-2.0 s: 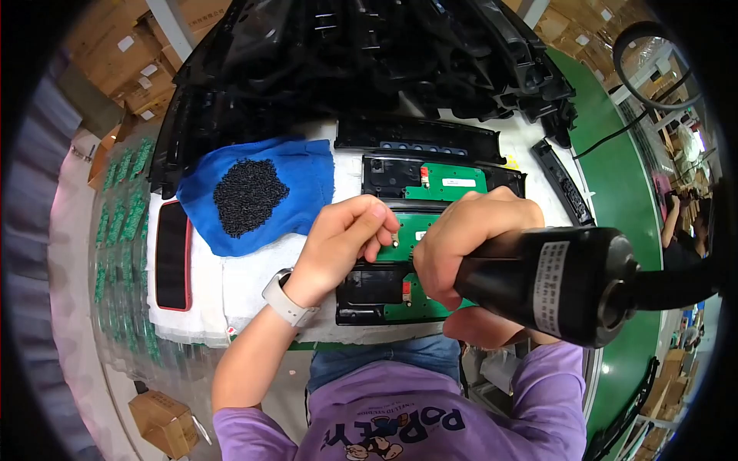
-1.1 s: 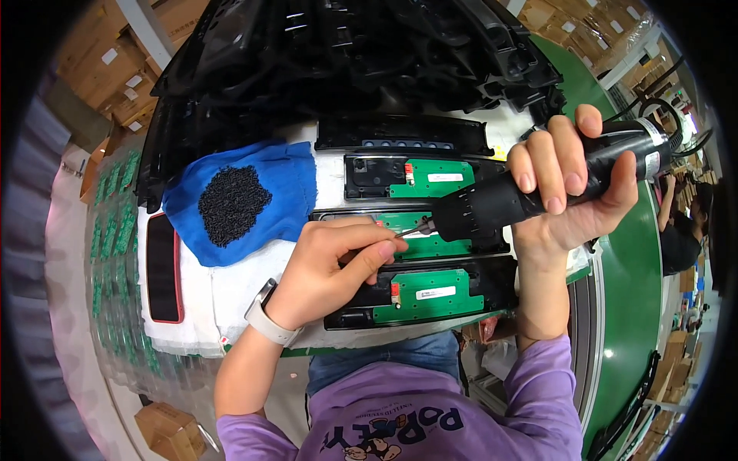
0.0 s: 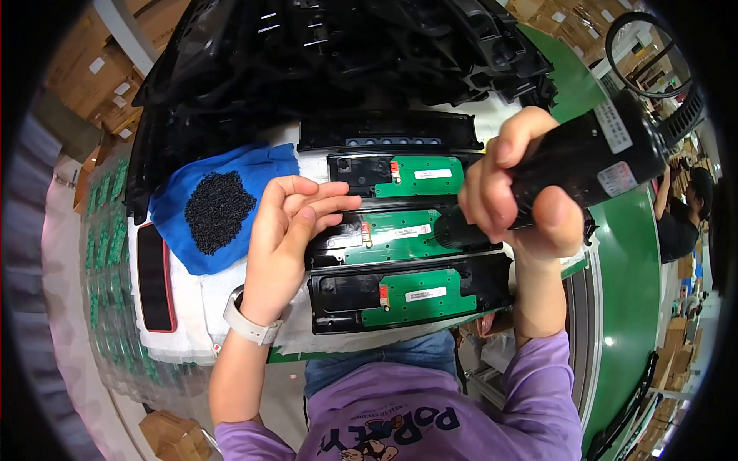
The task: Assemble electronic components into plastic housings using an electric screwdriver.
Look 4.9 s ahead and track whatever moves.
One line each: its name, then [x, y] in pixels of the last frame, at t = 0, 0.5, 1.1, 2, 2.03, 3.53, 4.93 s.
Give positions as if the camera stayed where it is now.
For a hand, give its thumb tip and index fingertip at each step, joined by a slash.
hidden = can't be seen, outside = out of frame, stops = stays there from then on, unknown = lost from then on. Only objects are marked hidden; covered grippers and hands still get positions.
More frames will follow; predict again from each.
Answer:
black electric screwdriver: [559, 171] [558, 185] [563, 202] [557, 207] [555, 206] [554, 244] [573, 209]
left hand: [316, 200]/[319, 185] [329, 202]/[345, 198] [347, 219]/[347, 217] [380, 265]/[382, 261] [381, 263]/[383, 260] [368, 255]/[368, 243] [304, 186]/[312, 209]
right hand: [558, 196]/[503, 135] [476, 234]/[478, 196] [639, 215]/[596, 154] [641, 206]/[598, 149] [643, 198]/[600, 144] [486, 337]/[486, 267] [638, 214]/[593, 154]

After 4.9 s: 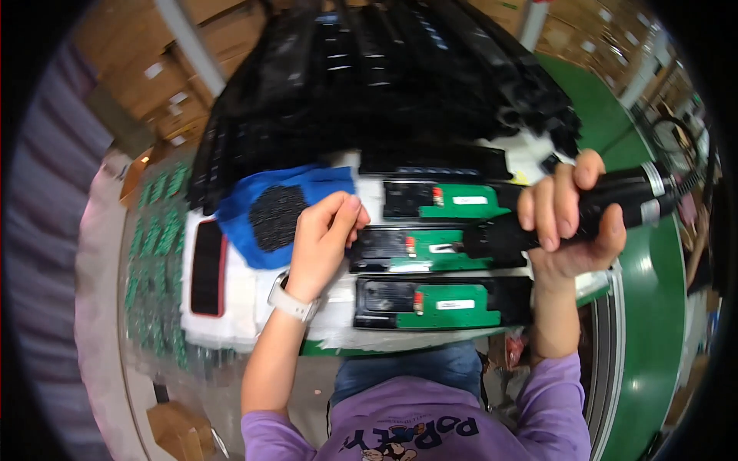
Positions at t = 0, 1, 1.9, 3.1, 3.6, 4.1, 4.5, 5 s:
black electric screwdriver: [571, 216] [561, 211] [591, 202] [576, 225] [573, 212] [572, 226] [557, 245] [563, 227]
left hand: [358, 202]/[363, 222] [419, 266]/[419, 258] [256, 209]/[254, 207] [430, 262]/[428, 254] [430, 274]/[429, 266] [428, 298]/[428, 291] [430, 308]/[424, 301] [433, 294]/[430, 289]
right hand: [627, 215]/[585, 170] [614, 186]/[581, 155] [535, 245]/[532, 212] [637, 242]/[600, 190] [611, 223]/[569, 178] [562, 271]/[523, 214] [484, 316]/[487, 263] [585, 262]/[544, 220]

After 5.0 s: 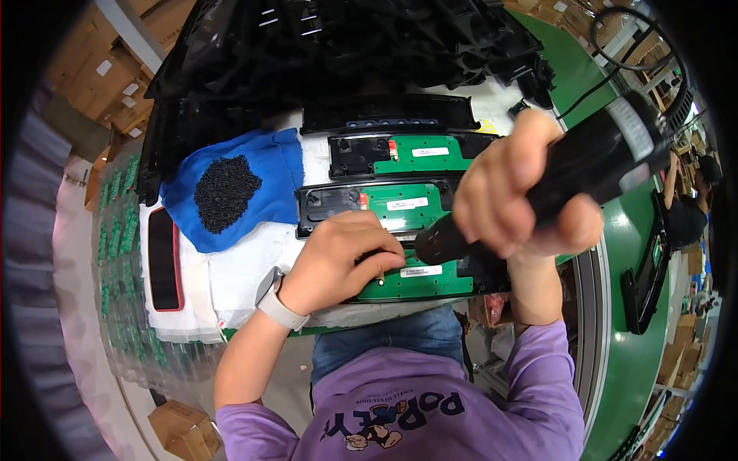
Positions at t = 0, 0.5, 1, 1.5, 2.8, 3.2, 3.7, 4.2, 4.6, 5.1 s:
black electric screwdriver: [548, 179] [541, 184] [497, 124] [396, 134] [498, 134] [539, 200] [565, 221] [567, 231] [618, 226] [612, 201]
black housing with green circuit board: [395, 207] [395, 207] [395, 207] [395, 207] [395, 207] [395, 207] [395, 207] [395, 207] [407, 205] [408, 193]
left hand: [396, 261]/[393, 255] [390, 246]/[386, 236] [340, 194]/[345, 203] [329, 180]/[329, 186] [358, 230]/[359, 217] [397, 288]/[390, 229] [400, 296]/[405, 260] [398, 280]/[402, 257] [384, 244]/[394, 220] [376, 218]/[371, 186]
right hand: [580, 225]/[522, 170] [621, 195]/[568, 145] [512, 99]/[448, 84] [309, 201]/[329, 146] [601, 96]/[510, 51] [618, 196]/[549, 149] [574, 247]/[542, 189] [475, 277]/[494, 226] [597, 279]/[587, 213] [656, 206]/[640, 183]

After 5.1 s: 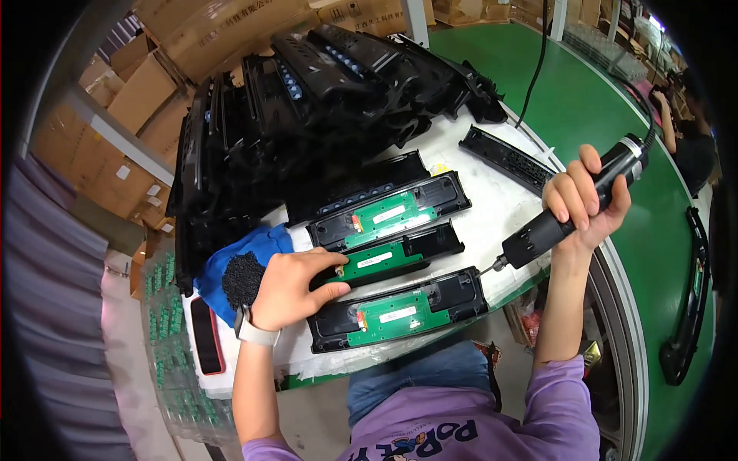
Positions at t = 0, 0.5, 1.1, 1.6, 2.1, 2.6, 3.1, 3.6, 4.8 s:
black electric screwdriver: [571, 205] [550, 200] [546, 200] [549, 200] [550, 199] [543, 196] [543, 198] [556, 197] [584, 182]
black housing with green circuit board: [375, 260] [383, 230] [392, 210] [380, 212] stops
black housing with green circuit board: [397, 312] [397, 312] [397, 312] [401, 312] [399, 264] [388, 254] stops
black panel with blue buttons: [356, 189] [356, 189] [356, 189] [356, 189] [356, 189] [352, 191] [364, 185] [427, 343] [385, 298]
left hand: [348, 289]/[342, 263] [350, 242]/[335, 227] [370, 231]/[359, 206] [396, 342]/[394, 289] [397, 301]/[398, 268] [300, 224]/[301, 213] [304, 230]/[295, 222] [357, 381]/[361, 378] [328, 319]/[318, 308]
right hand: [628, 185]/[598, 168] [582, 172]/[558, 168] [574, 170]/[549, 170] [585, 165]/[560, 164] [588, 167]/[564, 161] [571, 163]/[551, 163] [573, 165]/[553, 166] [589, 165]/[571, 162] [620, 156]/[601, 145]

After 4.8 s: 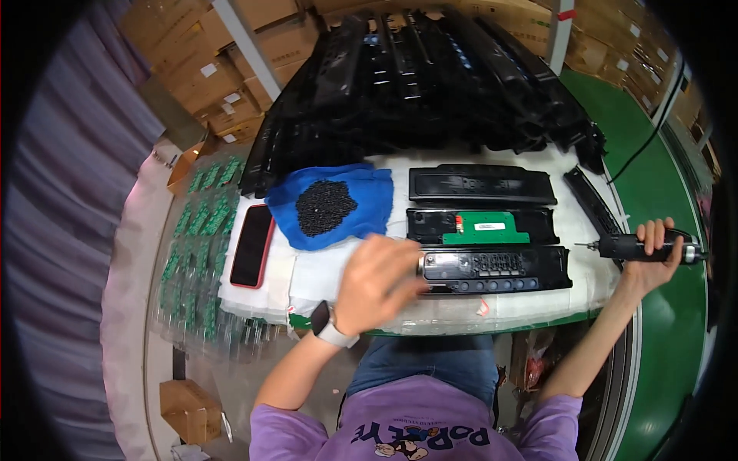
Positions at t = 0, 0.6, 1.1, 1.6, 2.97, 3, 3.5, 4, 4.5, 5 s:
black electric screwdriver: [646, 248] [608, 198] [553, 186] hidden [502, 165] [498, 165] [522, 166] [541, 179] [544, 176] [560, 170]
black housing with green circuit board: [482, 227] [482, 227] [482, 227] [482, 227] [482, 227] [482, 227] [482, 227] [482, 227] [460, 223] [471, 226]
left hand: [410, 270]/[408, 255] [317, 185]/[316, 189] [428, 235]/[437, 231] [429, 243]/[436, 238] [417, 237]/[425, 231] [417, 237]/[425, 231] [414, 229]/[420, 229] [423, 237]/[428, 234] [428, 252]/[432, 235] [411, 226]/[415, 223]
right hand: [677, 239]/[667, 224] [628, 208]/[594, 180] [628, 192]/[581, 144] unknown

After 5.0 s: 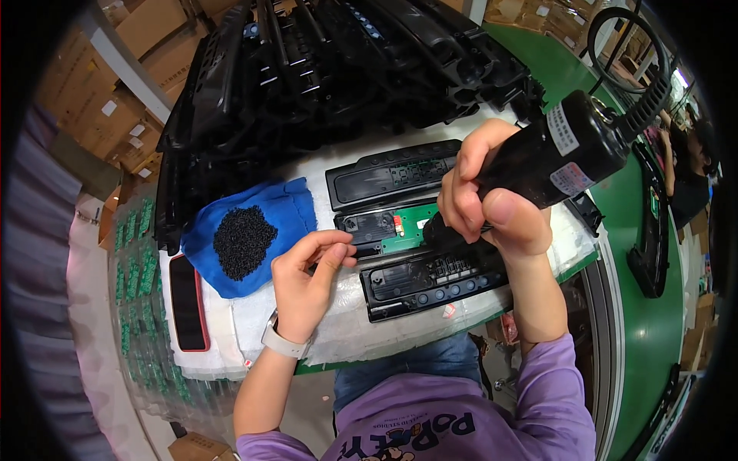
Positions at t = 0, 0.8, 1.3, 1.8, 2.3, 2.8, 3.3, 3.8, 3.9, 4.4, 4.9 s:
black electric screwdriver: [530, 167] [504, 194] [522, 185] [513, 189] [512, 153] [477, 150] [533, 182] [516, 190] [514, 186] [500, 114] [451, 119]
left hand: [343, 245]/[348, 238] [355, 237]/[358, 233] [377, 267]/[378, 249] [378, 270]/[376, 252] [250, 234]/[232, 227] [242, 222]/[242, 224] [326, 231]/[342, 234] [365, 258]/[369, 248] [367, 258]/[371, 248] [359, 212]/[371, 209] [390, 217]/[394, 208]
right hand: [482, 201]/[471, 169] [426, 234]/[435, 199] [587, 154]/[540, 132] [553, 159]/[506, 144] [462, 162]/[455, 149] [416, 179]/[429, 170] [586, 160]/[539, 130] [562, 166]/[515, 139] [559, 162]/[505, 138] [457, 112]/[442, 101] [392, 140]/[402, 133]

